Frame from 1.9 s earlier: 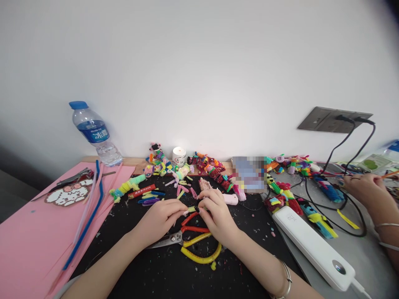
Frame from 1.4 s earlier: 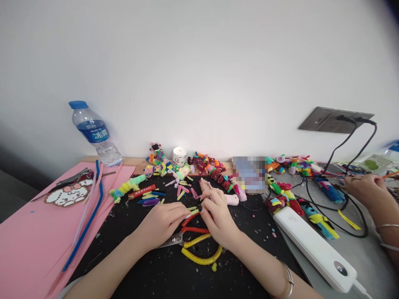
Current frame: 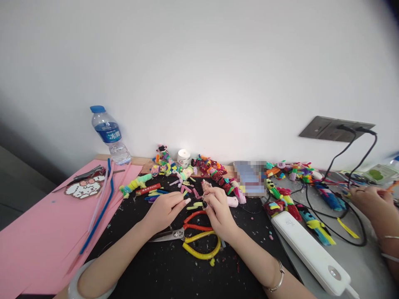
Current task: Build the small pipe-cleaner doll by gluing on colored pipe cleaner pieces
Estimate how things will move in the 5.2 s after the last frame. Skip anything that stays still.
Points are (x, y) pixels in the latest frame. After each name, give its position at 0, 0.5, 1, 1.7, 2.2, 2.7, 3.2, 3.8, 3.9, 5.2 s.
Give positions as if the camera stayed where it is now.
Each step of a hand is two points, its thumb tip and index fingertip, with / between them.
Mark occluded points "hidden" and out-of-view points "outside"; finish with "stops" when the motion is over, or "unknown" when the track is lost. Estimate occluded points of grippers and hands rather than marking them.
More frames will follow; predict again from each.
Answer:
left hand: (187, 199)/(179, 211) (190, 203)/(191, 212) (191, 205)/(190, 213) (191, 207)/(192, 213) (191, 209)/(192, 215) (191, 209)/(191, 215) (192, 207)/(190, 217) (192, 209)/(189, 220) (192, 208)/(189, 218) (192, 212)/(194, 216)

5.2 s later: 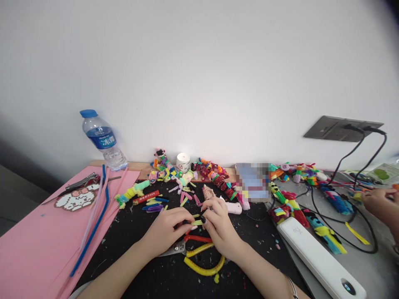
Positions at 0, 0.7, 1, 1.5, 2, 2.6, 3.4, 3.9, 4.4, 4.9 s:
short yellow-green pipe cleaner piece: (197, 223) (195, 218) (194, 218) (193, 218) (194, 216) (195, 212) (191, 213) (189, 210) (193, 216) (192, 217)
left hand: (193, 223)/(195, 227) (190, 217)/(192, 223) (190, 217)/(191, 223) (191, 216)/(193, 222) (187, 215)/(193, 218) (184, 210)/(190, 214) (184, 213)/(187, 217) (182, 211)/(186, 213) (182, 216)/(191, 216) (181, 211)/(188, 209)
right hand: (208, 218)/(204, 225) (207, 216)/(200, 215) (205, 215)/(198, 215) (204, 216)/(199, 218) (206, 213)/(200, 215) (207, 212)/(202, 211) (216, 209)/(205, 208) (216, 209)/(205, 208) (212, 213)/(201, 209) (203, 224)/(194, 219)

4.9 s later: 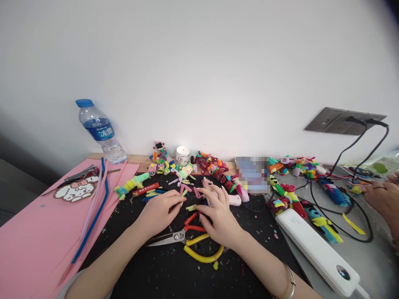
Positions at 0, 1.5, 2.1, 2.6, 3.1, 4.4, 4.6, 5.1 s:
short pink pipe cleaner piece: (196, 193) (196, 199) (197, 210) (196, 204) (198, 200) stops
left hand: (180, 202)/(188, 200) (188, 204)/(196, 200) (194, 210)/(199, 213) (193, 207)/(197, 212) (190, 201)/(193, 208) (176, 193)/(181, 191) (179, 190)/(185, 192) (189, 204)/(193, 208)
right hand: (203, 214)/(194, 210) (203, 207)/(198, 201) (202, 207)/(201, 210) (202, 207)/(200, 213) (204, 205)/(200, 209) stops

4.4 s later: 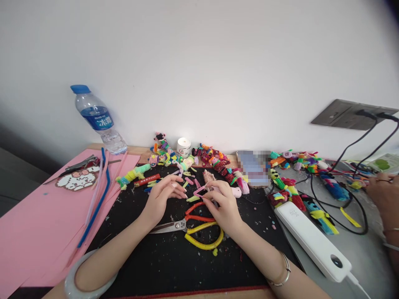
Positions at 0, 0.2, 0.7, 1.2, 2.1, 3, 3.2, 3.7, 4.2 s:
pink hot glue gun: (213, 181) (213, 181) (213, 181) (213, 186) (213, 187) (210, 193) stops
short pink pipe cleaner piece: (199, 190) (200, 190) (197, 191) (191, 188) (191, 184) stops
left hand: (178, 184)/(183, 182) (180, 181)/(186, 183) (190, 195)/(195, 199) (188, 191)/(188, 198) (185, 187)/(187, 192) stops
right hand: (205, 196)/(203, 199) (205, 196)/(203, 200) (205, 197)/(202, 200) (218, 195)/(209, 183) (223, 194)/(218, 183) (211, 198)/(209, 196) (211, 199)/(209, 196) (211, 198)/(211, 197) (212, 195)/(212, 197)

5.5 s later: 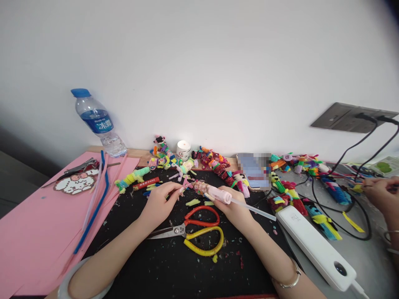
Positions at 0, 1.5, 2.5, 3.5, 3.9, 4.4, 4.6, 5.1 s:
pink hot glue gun: (213, 193) (211, 189) (209, 185) stops
short pink pipe cleaner piece: (187, 185) (189, 188) (197, 207) stops
left hand: (181, 189)/(185, 191) (185, 192)/(186, 197) (194, 209)/(195, 214) (194, 212)/(198, 207) (194, 208)/(198, 208) stops
right hand: (215, 197)/(214, 201) (227, 198)/(216, 182) (207, 203)/(201, 201) (207, 203)/(202, 204) stops

